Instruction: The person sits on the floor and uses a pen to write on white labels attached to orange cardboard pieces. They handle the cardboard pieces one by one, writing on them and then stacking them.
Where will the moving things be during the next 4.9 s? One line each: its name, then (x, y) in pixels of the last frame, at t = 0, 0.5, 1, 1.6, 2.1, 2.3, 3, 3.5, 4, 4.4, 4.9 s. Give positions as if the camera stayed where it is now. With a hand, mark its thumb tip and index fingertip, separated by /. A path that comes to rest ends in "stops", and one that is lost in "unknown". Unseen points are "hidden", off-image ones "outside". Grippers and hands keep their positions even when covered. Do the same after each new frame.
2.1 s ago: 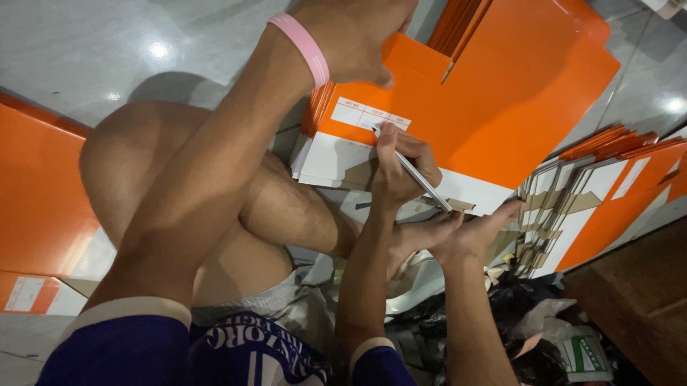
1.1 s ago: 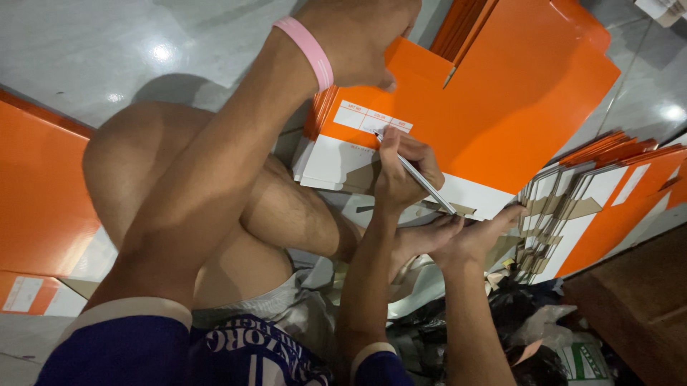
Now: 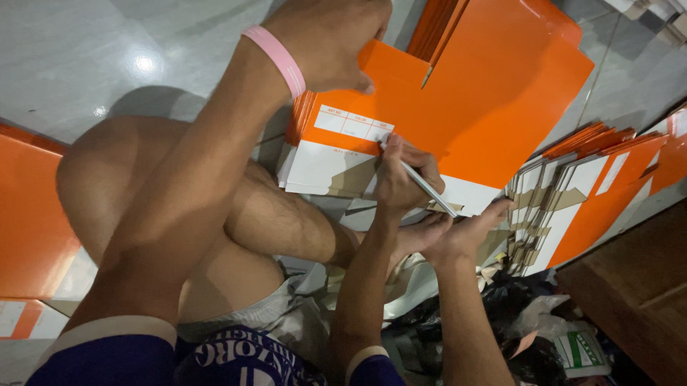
white pen: (420, 180) (417, 180) (517, 221) (540, 212) (419, 202) (404, 187) (389, 174) (388, 172) (390, 179) (383, 179) (384, 177)
orange and white labeled cardboard piece: (451, 105) (449, 107) (456, 116) (495, 122) (505, 134) stops
orange and white labeled cardboard piece: hidden hidden hidden (358, 128) (358, 128) (358, 128) (351, 120) stops
left hand: (363, 89)/(366, 38) (367, 89)/(370, 36) (376, 75)/(381, 35) (409, 80)/(428, 37) (378, 95)/(404, 54) (374, 93)/(397, 57) (368, 92)/(391, 58) (367, 93)/(388, 57) stops
right hand: (512, 204)/(476, 175) (513, 202)/(475, 170) (520, 207)/(539, 198) (554, 196)/(568, 198) (511, 199)/(493, 172) (506, 200)/(490, 180) (499, 198)/(469, 173) (500, 200)/(470, 173) (502, 200)/(468, 171) stops

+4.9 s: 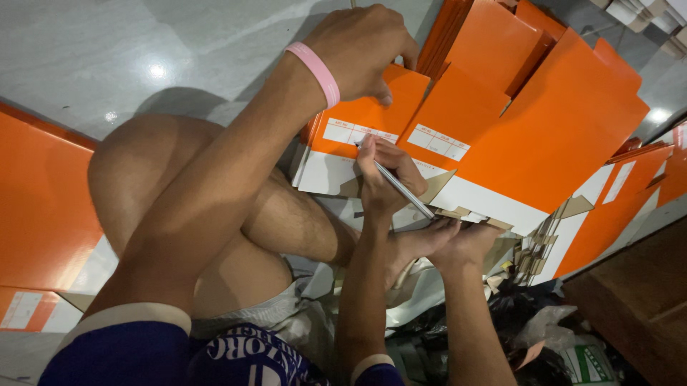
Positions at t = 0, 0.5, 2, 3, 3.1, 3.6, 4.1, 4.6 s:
white pen: (396, 182) (400, 181) (404, 182) (412, 186) (428, 196) (420, 191) (421, 190) (445, 204)
left hand: (382, 99)/(400, 63) (383, 100)/(401, 64) (382, 102)/(401, 67) (385, 102)/(402, 66) (385, 102)/(402, 66) (382, 101)/(400, 68) (384, 100)/(403, 62) (358, 97)/(387, 61)
right hand: (510, 204)/(476, 176) (511, 203)/(474, 175) (511, 202)/(476, 177) (510, 203)/(476, 176) (514, 203)/(480, 176) (513, 201)/(479, 176) (518, 204)/(476, 174) (527, 214)/(473, 179)

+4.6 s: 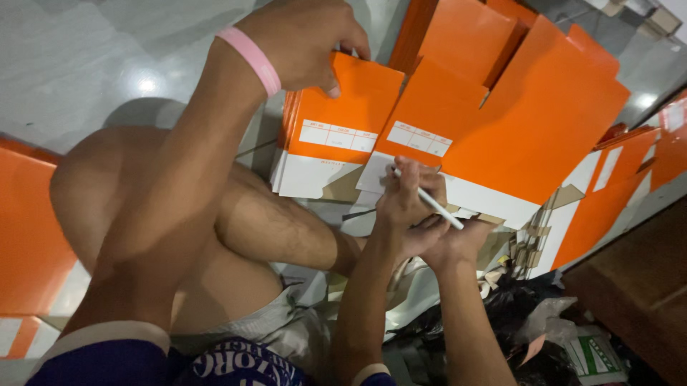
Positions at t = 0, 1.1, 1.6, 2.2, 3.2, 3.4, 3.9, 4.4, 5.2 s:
white pen: (429, 199) (405, 193) (387, 177) (386, 177) (387, 176) (392, 178) (387, 178) (392, 179) (407, 189)
orange and white labeled cardboard piece: hidden (338, 138) (338, 129) (338, 128) (340, 124) (339, 125) (341, 127) (341, 128) (341, 134)
left hand: (332, 96)/(359, 58) (379, 106)/(382, 60) (374, 101)/(375, 67) stops
right hand: (510, 205)/(456, 173) (478, 194)/(443, 175) (473, 193)/(446, 173) (471, 194)/(445, 176) (475, 193)/(446, 174) (476, 193)/(446, 174) (476, 193)/(444, 174) (476, 193)/(447, 175) (481, 194)/(448, 174)

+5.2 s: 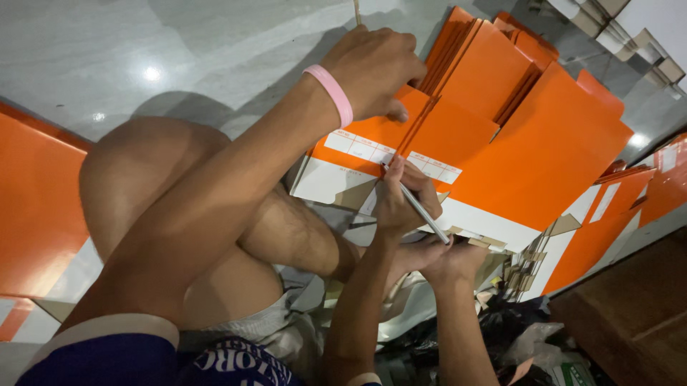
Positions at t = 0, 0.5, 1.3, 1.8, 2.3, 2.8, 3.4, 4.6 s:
white pen: (418, 205) (415, 204) (438, 219) (479, 277) hidden hidden (405, 210) (386, 187)
orange and white labeled cardboard piece: (362, 145) (361, 142) (370, 141) (384, 147) (409, 147) stops
left hand: (401, 121)/(406, 85) (397, 119)/(407, 84) (364, 113)/(393, 77) (390, 119)/(404, 74) (417, 127)/(443, 88) (429, 139)/(461, 77) (387, 107)/(404, 64) (376, 108)/(396, 80)
right hand: (490, 216)/(459, 193) (489, 216)/(458, 196) (500, 223)/(469, 201) (480, 241)/(470, 250) (515, 230)/(490, 215) (518, 241)/(492, 219) (514, 216)/(477, 193) (495, 224)/(466, 200)

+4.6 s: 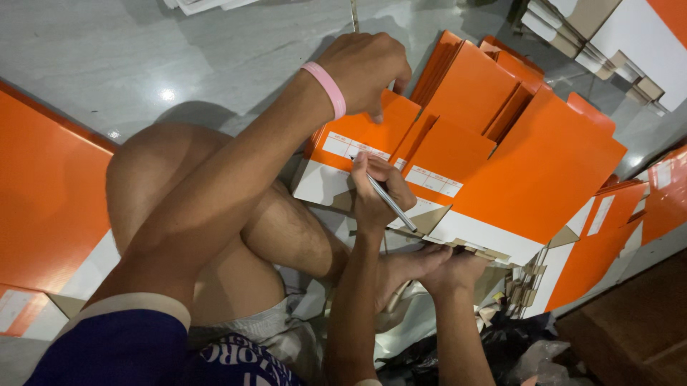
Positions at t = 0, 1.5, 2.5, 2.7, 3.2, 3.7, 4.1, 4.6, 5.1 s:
white pen: (385, 196) (391, 197) (394, 197) (396, 198) (397, 200) (409, 207) (411, 207) (410, 206) hidden
left hand: (373, 118)/(391, 92) (372, 120)/(389, 92) (374, 121)/(390, 94) (374, 121)/(390, 94) (374, 121)/(391, 94) (373, 119)/(391, 90) (373, 120)/(390, 91) (373, 119)/(391, 91) (381, 112)/(386, 72)
right hand: (491, 231)/(462, 209) (492, 231)/(459, 209) (487, 232)/(456, 210) (488, 232)/(458, 211) (490, 233)/(459, 212) (492, 231)/(459, 208) (491, 230)/(458, 208) (495, 233)/(460, 208) (550, 249)/(552, 246)

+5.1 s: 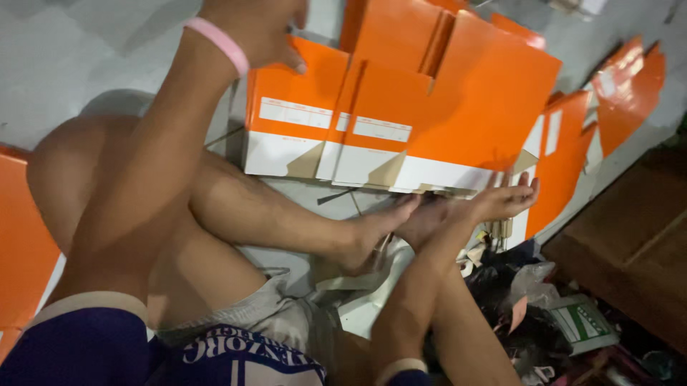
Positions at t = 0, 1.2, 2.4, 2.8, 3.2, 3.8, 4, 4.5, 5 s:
white pen: hidden hidden (443, 291) (440, 259) (420, 238) (402, 195) (392, 190) (412, 197) (432, 194)
orange and white labeled cardboard piece: (445, 116) (449, 151) hidden hidden hidden hidden hidden hidden hidden
orange and white labeled cardboard piece: (296, 109) (357, 124) hidden hidden hidden hidden hidden hidden hidden
left hand: (300, 70)/(294, 28) (306, 151)/(277, 71) (424, 233)/(418, 222) (426, 221)/(425, 209) (403, 210)/(409, 200) (380, 191)/(388, 181) (398, 186)/(405, 175) (294, 104)/(299, 54) (308, 108)/(308, 71)
right hand: (508, 177)/(511, 174) (434, 177)/(469, 168) (468, 271)/(452, 244) (455, 242)/(447, 223) (429, 220)/(426, 206) (451, 201)/(438, 195) (463, 210)/(447, 200) (475, 218)/(454, 206) (476, 198)/(458, 192)

